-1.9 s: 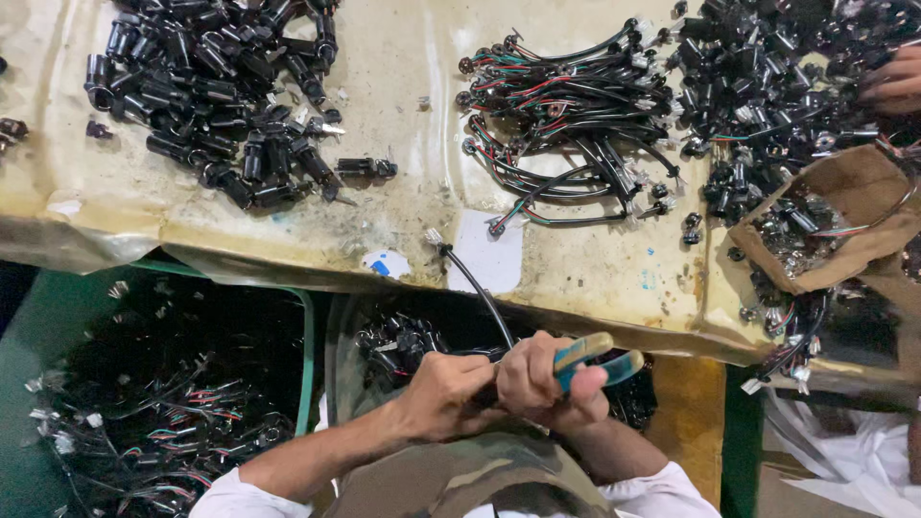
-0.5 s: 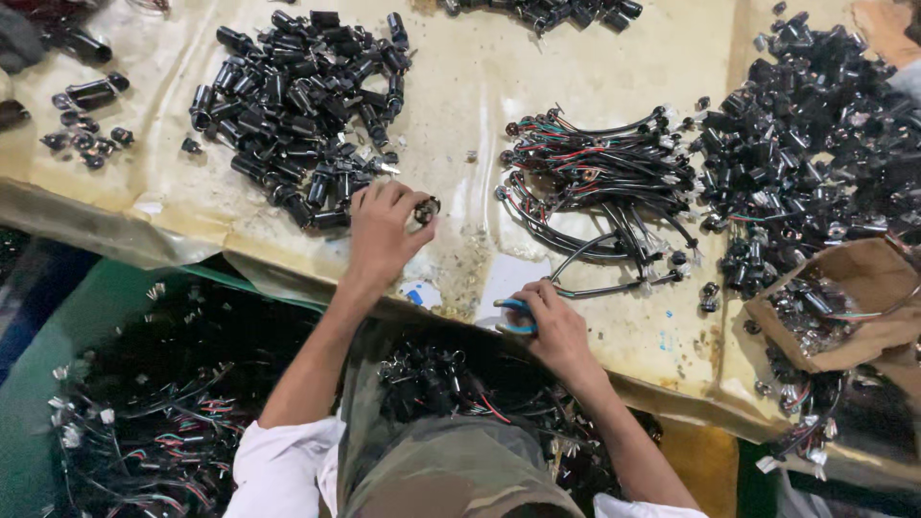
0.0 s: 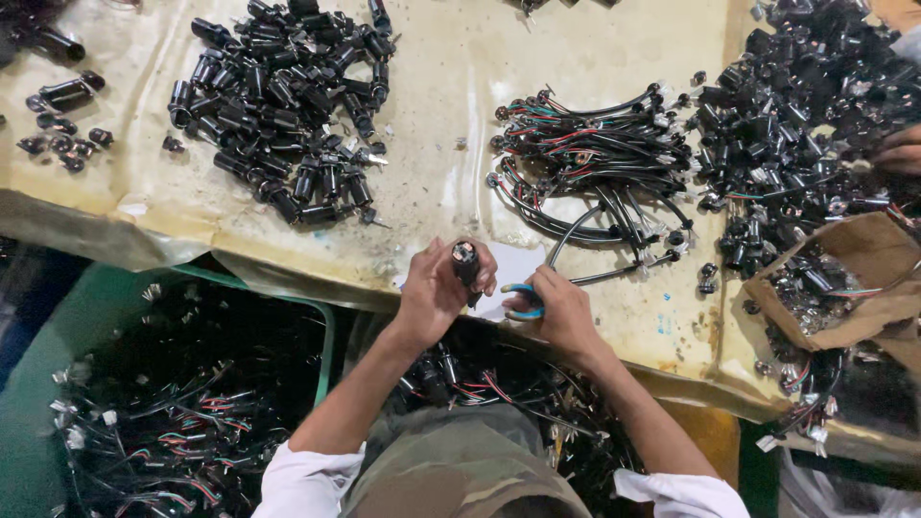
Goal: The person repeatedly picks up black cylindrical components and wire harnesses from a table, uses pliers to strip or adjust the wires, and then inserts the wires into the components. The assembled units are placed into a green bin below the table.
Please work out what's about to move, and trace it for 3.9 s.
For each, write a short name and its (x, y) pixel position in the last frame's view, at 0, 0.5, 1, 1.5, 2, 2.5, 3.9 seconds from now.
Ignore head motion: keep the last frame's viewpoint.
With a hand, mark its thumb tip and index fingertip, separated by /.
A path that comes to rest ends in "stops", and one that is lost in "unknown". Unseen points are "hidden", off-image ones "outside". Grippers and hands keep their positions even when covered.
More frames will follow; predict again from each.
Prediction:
blue-handled pliers: (525, 301) (654, 342) (530, 351) (617, 407) (569, 302) (544, 292) (514, 308)
black cylindrical switch: (465, 263) (493, 314) (489, 360) (532, 426) (480, 388) hidden hidden
black wire harness: (570, 230) (613, 289) (518, 290) (563, 340) (512, 436) (502, 422) hidden
black cylindrical switch: (360, 194) (360, 194) (360, 194) (360, 194) (360, 194) (363, 194) (477, 314)
black wire harness: (607, 275) (607, 275) (607, 275) (607, 275) (632, 282) (616, 281) (585, 251)
left hand: (443, 244)/(478, 266) (512, 339)/(514, 316) (505, 387)/(500, 366) (543, 451)/(538, 434) (454, 441)/(488, 405) (386, 206)/(370, 172) (467, 310)/(490, 316)
right hand: (507, 312)/(529, 297) (592, 329)/(615, 315) (486, 359)/(511, 346) (622, 418)/(578, 428) (556, 307)/(569, 287) (545, 301)/(554, 281) (518, 317)/(517, 294)

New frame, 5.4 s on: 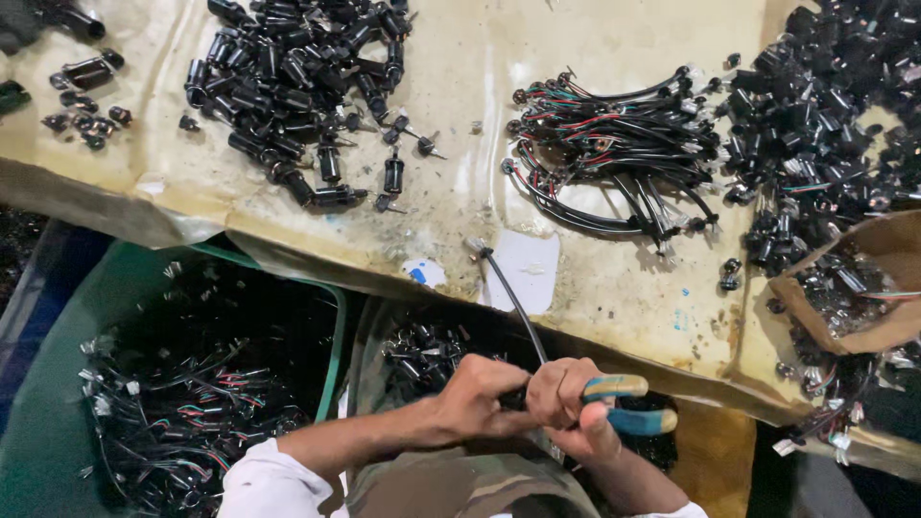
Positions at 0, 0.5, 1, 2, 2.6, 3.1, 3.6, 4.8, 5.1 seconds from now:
blue-handled pliers: (612, 404) (500, 165) (642, 258) (517, 284) (591, 338) (608, 372) (628, 348) (580, 151) (582, 172)
black cylindrical switch: (512, 399) (459, 378) hidden hidden hidden hidden hidden hidden hidden
black wire harness: (515, 302) (524, 405) (519, 373) hidden hidden hidden hidden hidden hidden
black cylindrical switch: (393, 176) (393, 176) (398, 147) (493, 293) (506, 319) (514, 367) (528, 414) (444, 349) hidden
black wire harness: hidden hidden (623, 178) (575, 215) (554, 219) (490, 303) (491, 333) (515, 364) (512, 378)
left hand: (540, 417)/(523, 396) (455, 406)/(487, 373) (398, 163)/(409, 136) (485, 292)/(494, 295) (514, 346)/(522, 314) (516, 378)/(518, 358) (531, 415)/(516, 401) (447, 389)/(476, 364) (463, 281)/(476, 250)
right hand: (603, 415)/(577, 413) (501, 174)/(516, 152) (592, 230)/(597, 230) (519, 286)/(528, 269) (546, 325)/(557, 318) (558, 377)/(569, 360) (689, 333)/(621, 360) (572, 162)/(596, 138) (578, 173)/(595, 158)

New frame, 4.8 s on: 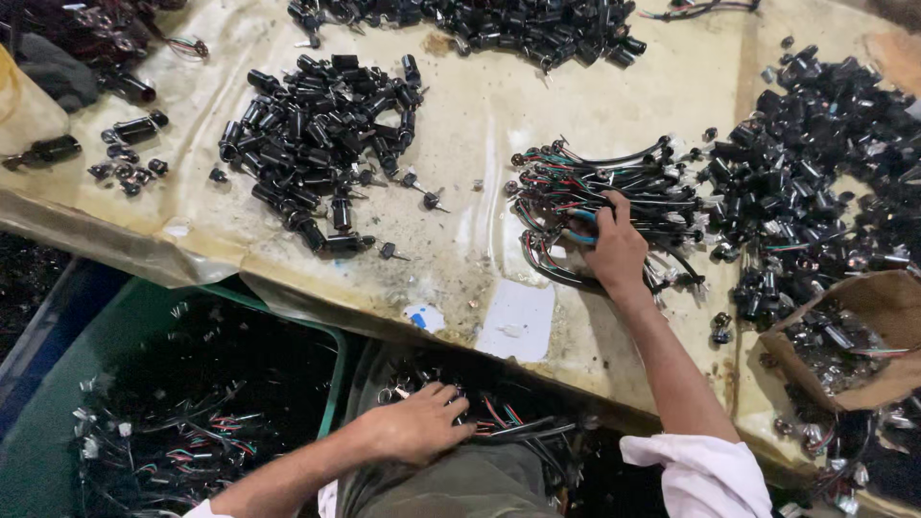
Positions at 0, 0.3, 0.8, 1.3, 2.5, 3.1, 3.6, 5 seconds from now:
blue-handled pliers: (583, 227) (585, 246) (583, 240) (587, 243) (601, 248) (606, 255) (603, 304) (551, 340)
small black-headed key: (433, 201) (433, 201) (415, 245) (153, 129) hidden hidden hidden hidden
black cylindrical switch: (410, 69) (410, 69) (410, 69) (410, 69) (478, 81) (476, 166) (477, 220) (454, 359)
left hand: (449, 453)/(479, 427) (471, 342)/(484, 313) (421, 255)/(422, 240) (172, 133)/(143, 107) (476, 109)/(459, 89) (456, 177)/(452, 159) (471, 231)/(468, 204) (472, 377)/(475, 359)
right hand: (576, 237)/(597, 217) (581, 247)/(597, 234) (573, 236)/(593, 233) (576, 238)/(598, 236) (588, 241)/(604, 234) (592, 243)/(610, 240) (592, 296)/(605, 284) (542, 359)/(553, 331)

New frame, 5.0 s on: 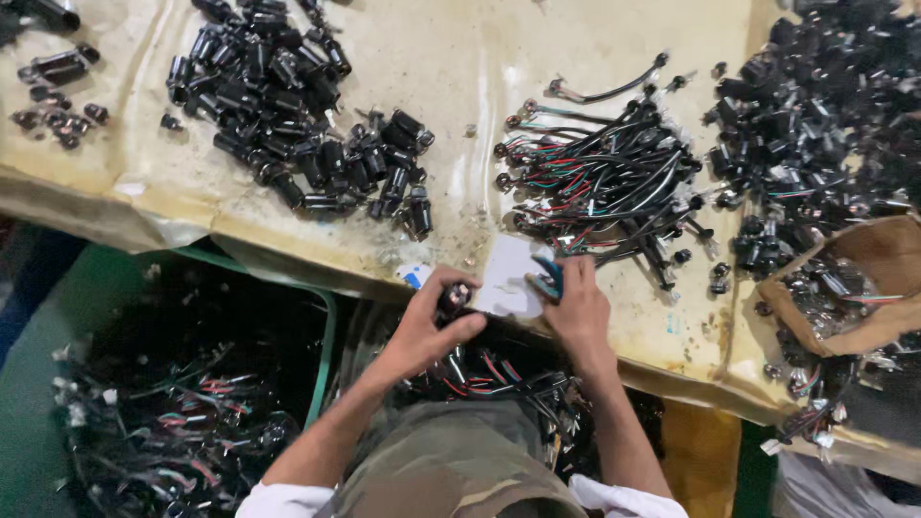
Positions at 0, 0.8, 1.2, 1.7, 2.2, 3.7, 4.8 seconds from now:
blue-handled pliers: (548, 278) (542, 383) (611, 396) (618, 380) (628, 206) (644, 356) (647, 358)
black cylindrical switch: (455, 299) (494, 382) (503, 382) (518, 403) (485, 374) hidden hidden
black wire harness: (622, 248) (501, 275) (492, 301) (511, 307) (536, 385) hidden hidden
black cylindrical switch: (420, 213) (420, 213) (420, 213) (420, 213) (420, 213) (512, 341) (521, 400)
black wire harness: hidden hidden hidden hidden hidden (625, 270) (568, 317)
left hand: (473, 316)/(474, 298) (511, 413)/(511, 395) (515, 399)/(515, 383) (526, 426)/(528, 397) (476, 417)/(505, 385) (520, 354)/(532, 326) (518, 427)/(517, 397)
right hand: (539, 296)/(550, 269) (516, 401)/(530, 379) (570, 420)/(573, 382) (630, 392)/(592, 393) (602, 203)/(612, 192) (561, 339)/(581, 323) (659, 370)/(613, 374)

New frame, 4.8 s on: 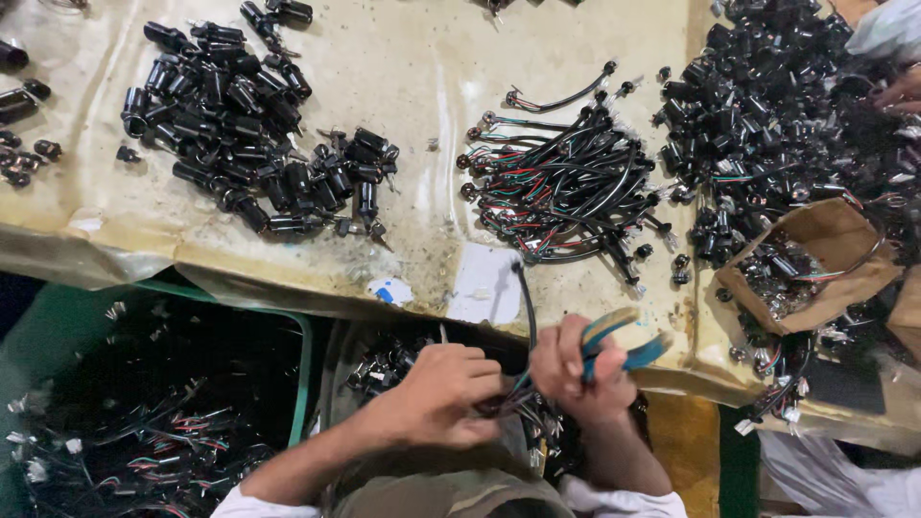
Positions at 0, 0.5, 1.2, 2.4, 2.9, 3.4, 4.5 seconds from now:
blue-handled pliers: (604, 350) (480, 240) (593, 188) (488, 267) (486, 270) (510, 357) (605, 391)
black cylindrical switch: (366, 200) (366, 200) (391, 285) hidden hidden (460, 366) (496, 415)
black wire harness: hidden hidden hidden (547, 203) (537, 204) (492, 262) (492, 317)
left hand: (489, 431)/(487, 401) (420, 274)/(415, 254) (429, 294)/(398, 266) unknown
right hand: (615, 360)/(575, 369) (486, 251)/(489, 226) (576, 173)/(573, 168) (496, 281)/(491, 251) (491, 283)/(494, 259) (490, 383)/(495, 357) (604, 410)/(566, 413)

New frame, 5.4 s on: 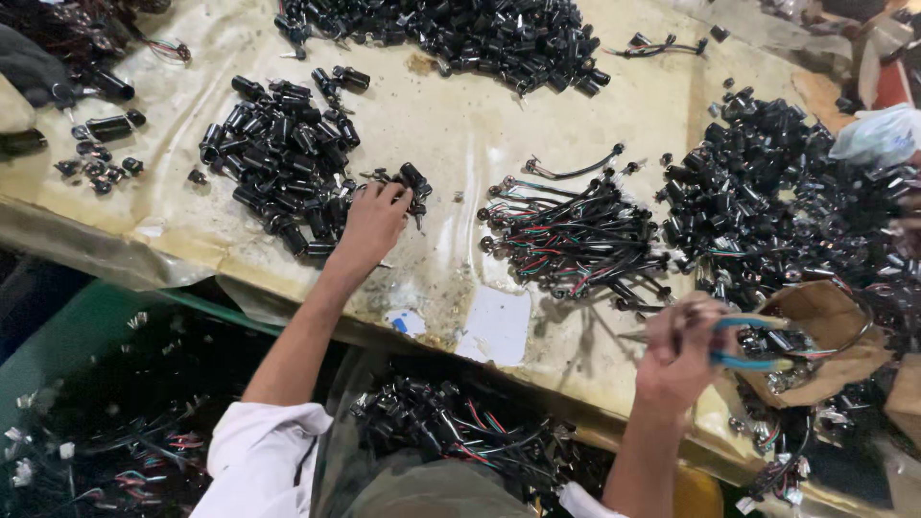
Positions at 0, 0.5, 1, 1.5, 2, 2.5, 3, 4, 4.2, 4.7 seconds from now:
blue-handled pliers: (731, 341) (505, 331) (611, 379) (607, 433) (585, 427) (589, 441) (593, 368) (486, 322) (486, 325) (498, 329)
black cylindrical switch: (391, 196) (454, 279) (457, 356) (491, 418) (479, 428) (486, 476) (460, 455) hidden hidden hidden
black wire harness: hidden (585, 313) (584, 318) (572, 335) (511, 344) (514, 371) (506, 379) hidden hidden hidden
black cylindrical switch: hidden (391, 199) (391, 199) (391, 199) (391, 199) (391, 199) (391, 199) (409, 187) (416, 189) (460, 303)
left hand: (408, 221)/(409, 193) (465, 303)/(459, 271) (453, 351)/(467, 364) (505, 442)/(515, 416) (494, 441)/(483, 424) (511, 494)/(496, 471) (469, 479)/(476, 453) (405, 200)/(400, 185) (427, 210)/(420, 197) (463, 296)/(475, 306)
right hand: (690, 313)/(682, 311) (514, 348)/(520, 326) (564, 363)/(574, 355) (557, 432)/(562, 415) (549, 449)/(544, 420) (592, 441)/(560, 462) (597, 367)/(571, 386) (494, 338)/(489, 317) (497, 343)/(493, 314) (486, 330)/(500, 323)

